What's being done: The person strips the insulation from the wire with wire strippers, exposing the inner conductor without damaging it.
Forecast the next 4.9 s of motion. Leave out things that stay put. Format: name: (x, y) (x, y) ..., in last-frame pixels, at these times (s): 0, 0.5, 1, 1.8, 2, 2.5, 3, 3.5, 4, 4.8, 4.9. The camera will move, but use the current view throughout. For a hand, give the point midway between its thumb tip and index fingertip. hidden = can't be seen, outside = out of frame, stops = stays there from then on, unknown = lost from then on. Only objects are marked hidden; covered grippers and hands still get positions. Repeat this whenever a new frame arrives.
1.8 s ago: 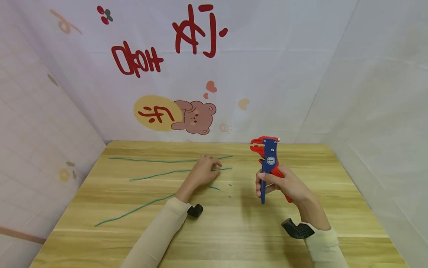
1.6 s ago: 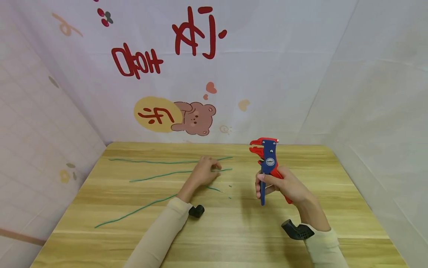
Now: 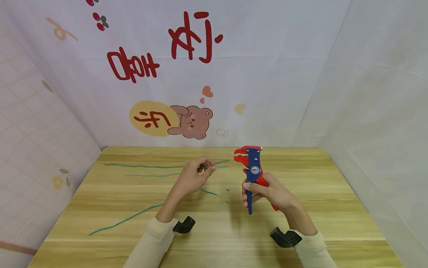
red and blue wire stripper: (254, 173) (250, 174) (247, 177) (245, 182) stops
green wire: (175, 174) (167, 178) (162, 178) (161, 179) (161, 179) (158, 181) (157, 179) stops
right hand: (245, 190) (241, 192) (237, 197) (235, 202) (236, 202) (234, 203) stops

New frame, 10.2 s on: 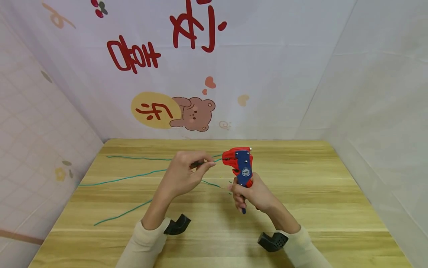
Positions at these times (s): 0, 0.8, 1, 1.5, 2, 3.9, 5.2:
red and blue wire stripper: (245, 174) (243, 175) (243, 174) (244, 175) (244, 174) (290, 153) (279, 156)
green wire: (154, 171) (153, 171) (154, 170) (154, 170) (154, 170) (126, 172) (171, 171)
left hand: (214, 167) (210, 168) (210, 168) (208, 169) (207, 170) (171, 157) (211, 169)
right hand: (233, 193) (231, 193) (231, 193) (232, 194) (232, 196) (266, 165) (263, 167)

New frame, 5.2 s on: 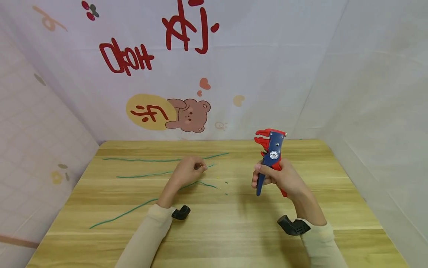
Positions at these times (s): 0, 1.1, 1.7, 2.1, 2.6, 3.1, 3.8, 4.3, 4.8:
red and blue wire stripper: (273, 157) (273, 158) (266, 163) (258, 166) (254, 167) (254, 167) (253, 168) (251, 170) (250, 171)
green wire: (165, 161) (165, 161) (165, 161) (165, 163) (163, 164) (156, 162) (145, 169) stops
left hand: (206, 170) (211, 159) (211, 160) (208, 162) (207, 162) (207, 158) (206, 157) stops
right hand: (256, 169) (257, 170) (251, 174) (245, 179) (242, 179) (241, 179) (241, 181) (239, 184) (238, 185)

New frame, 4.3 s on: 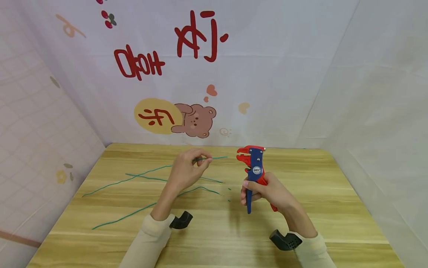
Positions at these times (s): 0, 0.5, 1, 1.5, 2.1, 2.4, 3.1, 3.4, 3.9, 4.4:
red and blue wire stripper: (256, 173) (255, 174) (252, 174) (250, 176) (248, 181) (246, 181) (246, 181) (246, 181) (244, 182) (242, 183)
left hand: (211, 161) (210, 161) (209, 162) (209, 162) (211, 167) (211, 169) (213, 170) (212, 169) stops
right hand: (244, 187) (243, 188) (241, 191) (242, 195) (238, 198) (236, 198) (234, 198) (234, 198) (231, 199) (229, 200)

